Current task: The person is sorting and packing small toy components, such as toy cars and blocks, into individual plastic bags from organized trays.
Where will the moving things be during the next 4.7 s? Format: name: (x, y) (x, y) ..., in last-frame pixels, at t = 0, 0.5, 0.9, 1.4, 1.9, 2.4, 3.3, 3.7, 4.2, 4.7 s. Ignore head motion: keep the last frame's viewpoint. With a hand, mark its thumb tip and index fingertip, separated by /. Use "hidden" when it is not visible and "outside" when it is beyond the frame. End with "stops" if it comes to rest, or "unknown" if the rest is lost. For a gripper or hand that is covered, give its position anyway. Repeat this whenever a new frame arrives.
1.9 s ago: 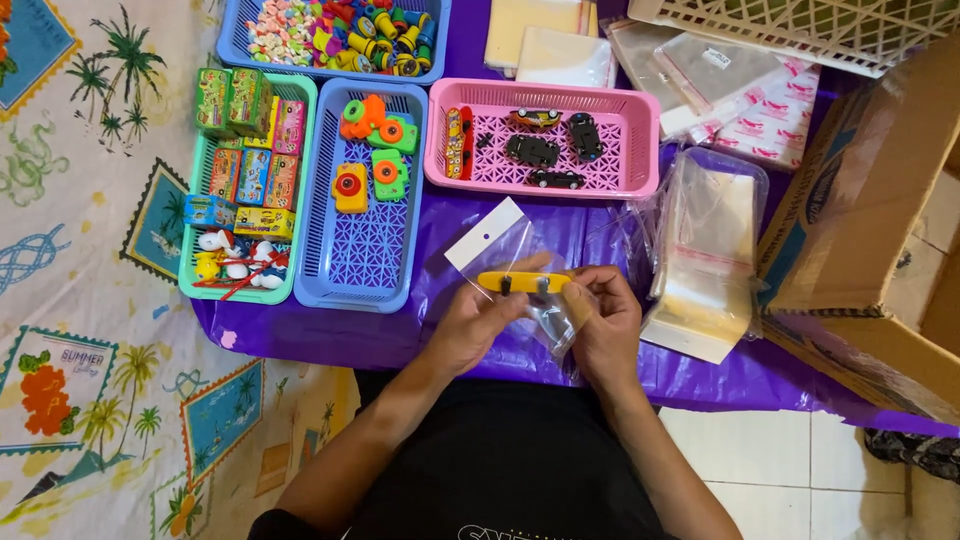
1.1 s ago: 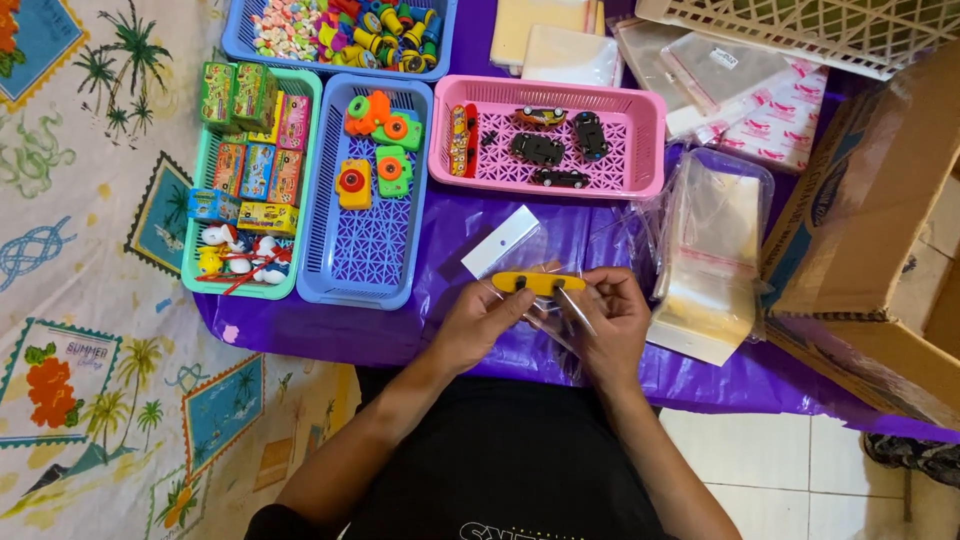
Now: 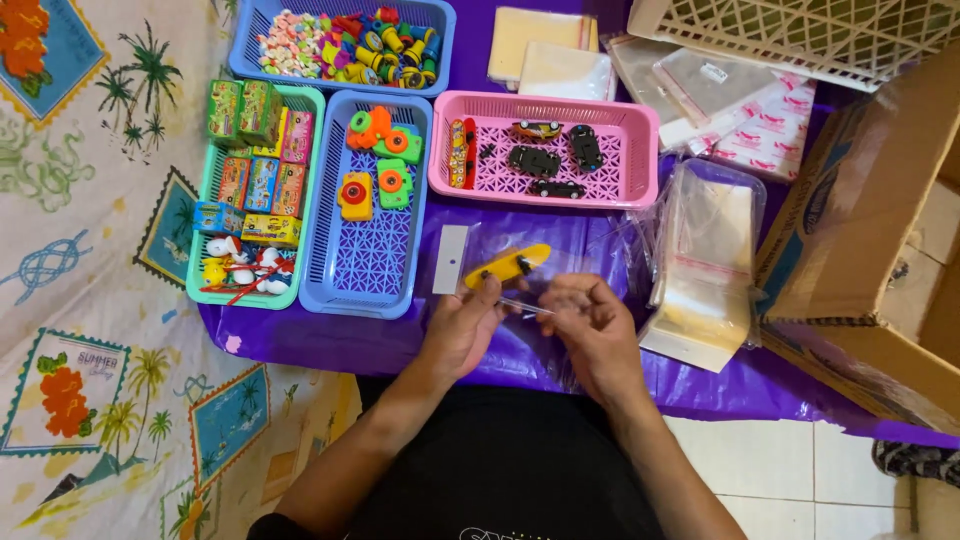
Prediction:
yellow toy skateboard in clear bag: (507, 268) (545, 314) (530, 301) (527, 296) (525, 317) (528, 335) stops
left hand: (499, 279)/(513, 257) (532, 310)/(519, 230) (521, 271)/(530, 261) (507, 262)/(508, 250) (507, 275)/(512, 265) (506, 297)/(493, 249) (498, 314)/(512, 309) (496, 311)/(512, 309) (491, 311)/(518, 303) (488, 313)/(517, 290)
right hand: (556, 312)/(561, 278) (562, 305)/(562, 298) (566, 279)/(567, 264) (567, 284)/(567, 278) (571, 289)/(571, 279) (551, 296)/(567, 283) (498, 277)/(503, 280) (500, 274)/(512, 275) (574, 242)/(583, 235) (672, 188)/(671, 195)

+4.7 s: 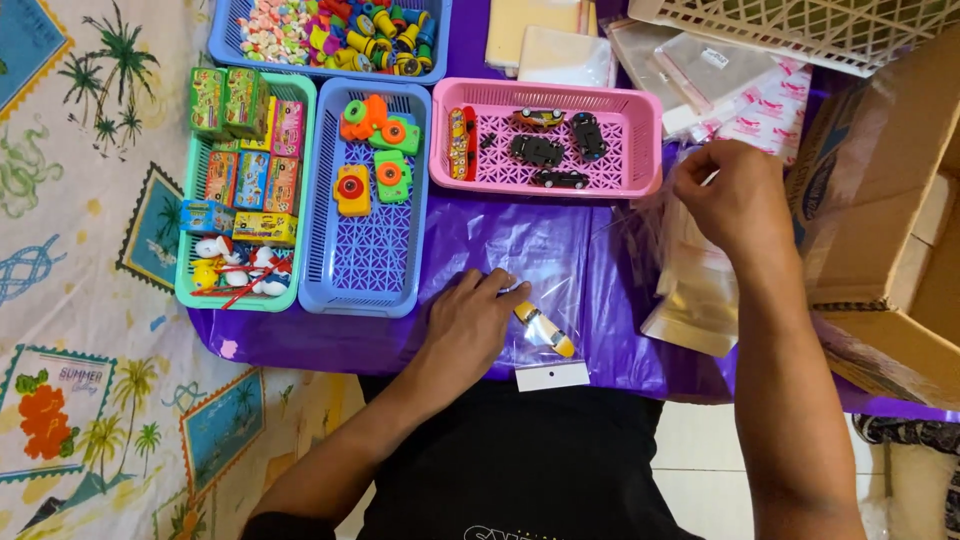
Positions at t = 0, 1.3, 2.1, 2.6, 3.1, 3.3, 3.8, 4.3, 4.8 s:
left hand: (497, 309)/(527, 285) (521, 279)/(513, 251) (518, 283)/(515, 262) (520, 282)/(526, 256) (523, 267)/(528, 264) (519, 267)/(528, 268) (511, 275)/(518, 278) (512, 282)/(518, 282) (514, 287)/(515, 288)
right hand: (683, 177)/(682, 184) (567, 274)/(567, 237) (556, 279)/(566, 254) (558, 276)/(557, 262) (565, 270)/(560, 266) (565, 270)/(559, 268) (567, 282)/(563, 280) (570, 287)/(563, 285) (575, 297)/(561, 284)

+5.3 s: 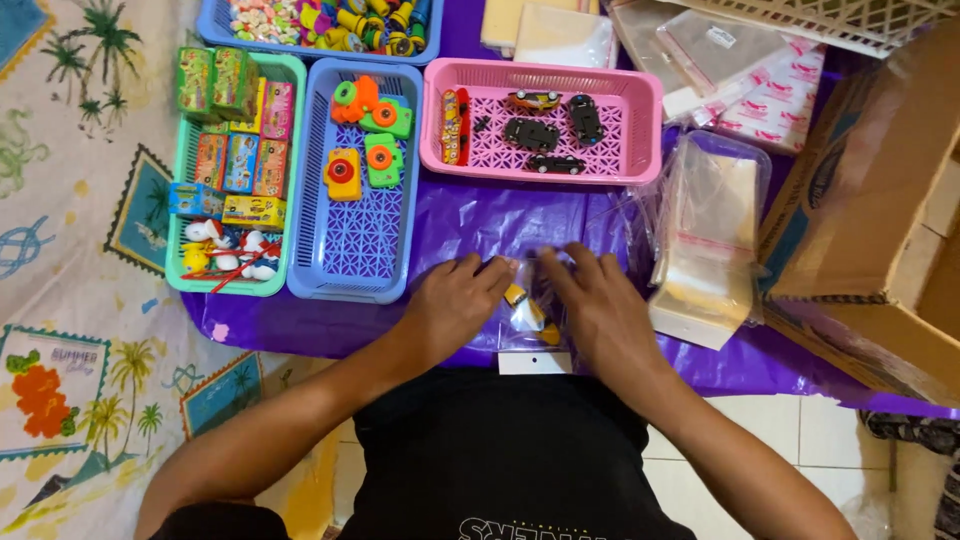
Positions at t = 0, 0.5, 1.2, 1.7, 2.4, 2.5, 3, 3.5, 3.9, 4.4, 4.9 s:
yellow toy skateboard in clear bag: (533, 316) (532, 315) (599, 303) (694, 321) outside outside hidden hidden hidden hidden hidden
small empty clear plastic bag: hidden hidden hidden hidden hidden hidden hidden (705, 267) (707, 261) (745, 287) (571, 282)
left hand: (499, 285)/(508, 277) (496, 285)/(512, 272) (604, 288)/(614, 275) (696, 294)/(708, 289) (669, 281)/(681, 277) (668, 292)/(679, 278) (689, 263)/(699, 238) (692, 260)/(689, 257) (696, 262)/(705, 240) (702, 296)/(738, 206) (543, 281)/(539, 272)
right hand: (569, 289)/(545, 257) (548, 278)/(547, 250) (621, 294)/(625, 288) (696, 335)/(714, 316) outside outside (754, 301)/(743, 275) (726, 264)/(724, 258) (737, 264)/(731, 258) (814, 295)/(819, 290) (601, 276)/(609, 256)

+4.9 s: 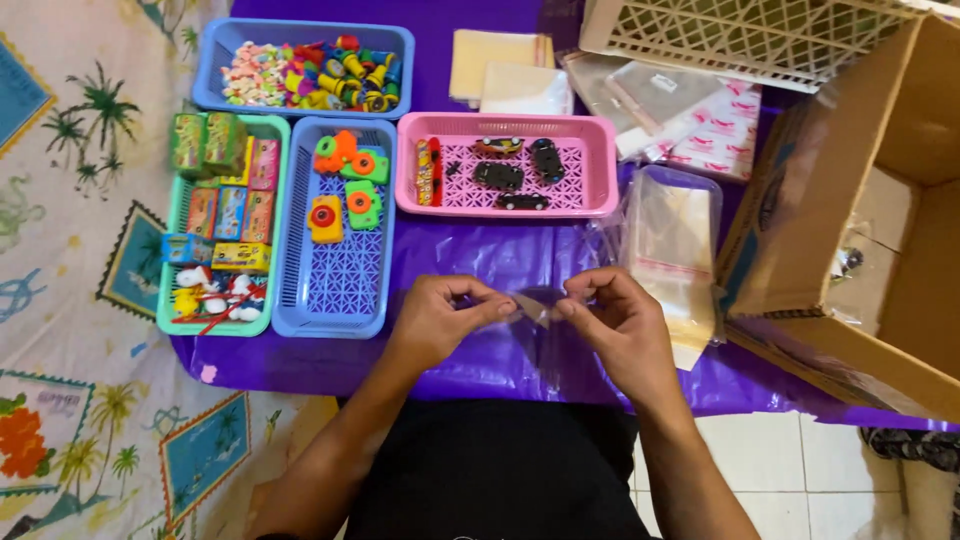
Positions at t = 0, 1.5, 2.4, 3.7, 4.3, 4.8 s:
small empty clear plastic bag: (537, 307) (526, 292) (513, 291) (496, 288) (507, 284) (488, 282)
left hand: (511, 307)/(507, 300) (503, 299)/(494, 281) (499, 295)/(493, 282) (478, 331)/(482, 284) (470, 324)/(467, 285) (321, 146)/(321, 117)
right hand: (564, 300)/(571, 282) (545, 301)/(546, 290) (529, 305)/(524, 288) (512, 352)/(493, 322) (467, 228)/(473, 233) (361, 58)/(349, 55)

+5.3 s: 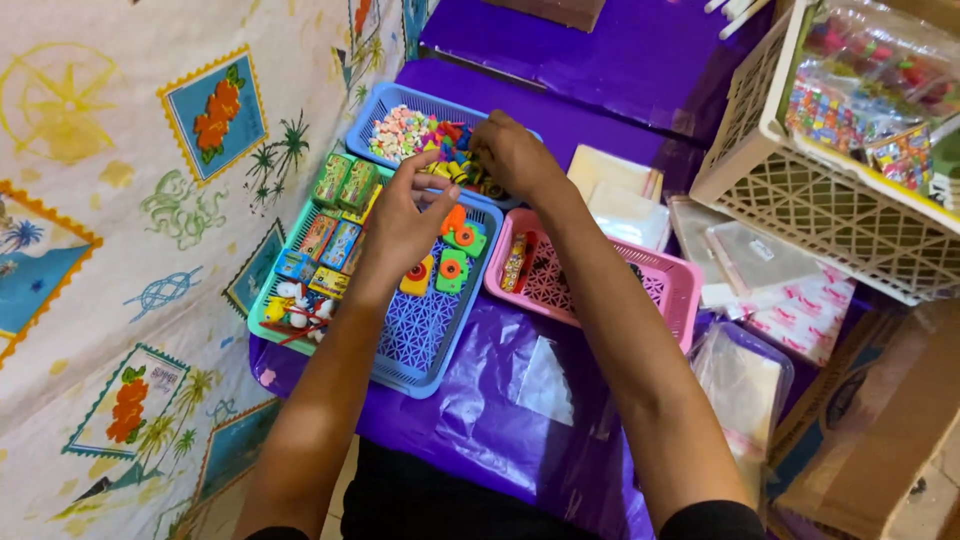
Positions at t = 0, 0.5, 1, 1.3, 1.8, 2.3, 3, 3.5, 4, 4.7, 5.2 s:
yellow toy stamp: hidden hidden hidden hidden (480, 167) (521, 196) (585, 385) (577, 397) (571, 398) (567, 389) (571, 409)
blue toy stamp with yellow cap: hidden (459, 144) (412, 186) (403, 196) (404, 196) (493, 279) (525, 351) (524, 357) stops
left hand: (454, 191)/(434, 155) (408, 167)/(407, 145) (396, 163)/(417, 153) (394, 172)/(413, 159) (396, 171)/(413, 160) (494, 293)/(512, 270) (535, 362)/(535, 350) (573, 403)/(579, 385) (565, 406)/(580, 386) (561, 387)/(577, 377) (568, 415)/(574, 387)
right hand: (482, 157)/(474, 150) (461, 156)/(462, 132) (448, 183)/(433, 178) (458, 183)/(440, 178) (481, 169)/(471, 149) (511, 216)/(518, 189) (595, 401)/(599, 365) (587, 411)/(590, 386) (569, 406)/(583, 381) (597, 408)/(598, 380) (586, 421)/(595, 397)

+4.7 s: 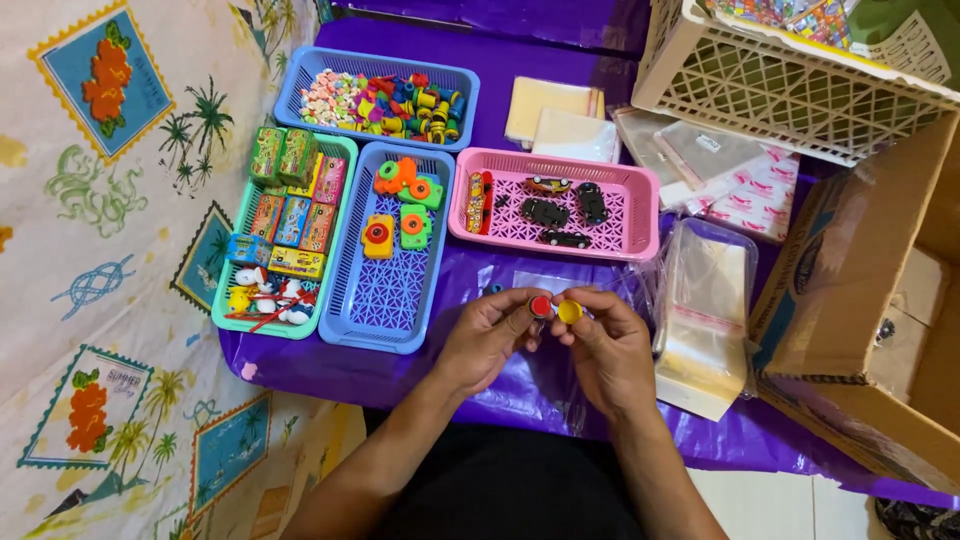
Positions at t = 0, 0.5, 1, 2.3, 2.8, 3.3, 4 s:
yellow toy stamp: (542, 307) (549, 323) (545, 325) (548, 355) (547, 337) hidden hidden
blue toy stamp with yellow cap: (494, 291) (494, 291) (494, 291) (499, 292) (538, 319) (554, 321) (544, 331)
left hand: (535, 306)/(550, 295) (547, 329)/(547, 303) (546, 328)/(550, 309) (508, 306)/(506, 274) (539, 322)/(538, 307) (553, 328)/(551, 309) (536, 327)/(550, 320)
right hand: (573, 317)/(570, 293) (565, 331)/(569, 307) (555, 333)/(561, 310) (548, 363)/(547, 342) (545, 345)/(549, 325) (559, 330)/(567, 304) (579, 333)/(570, 312)

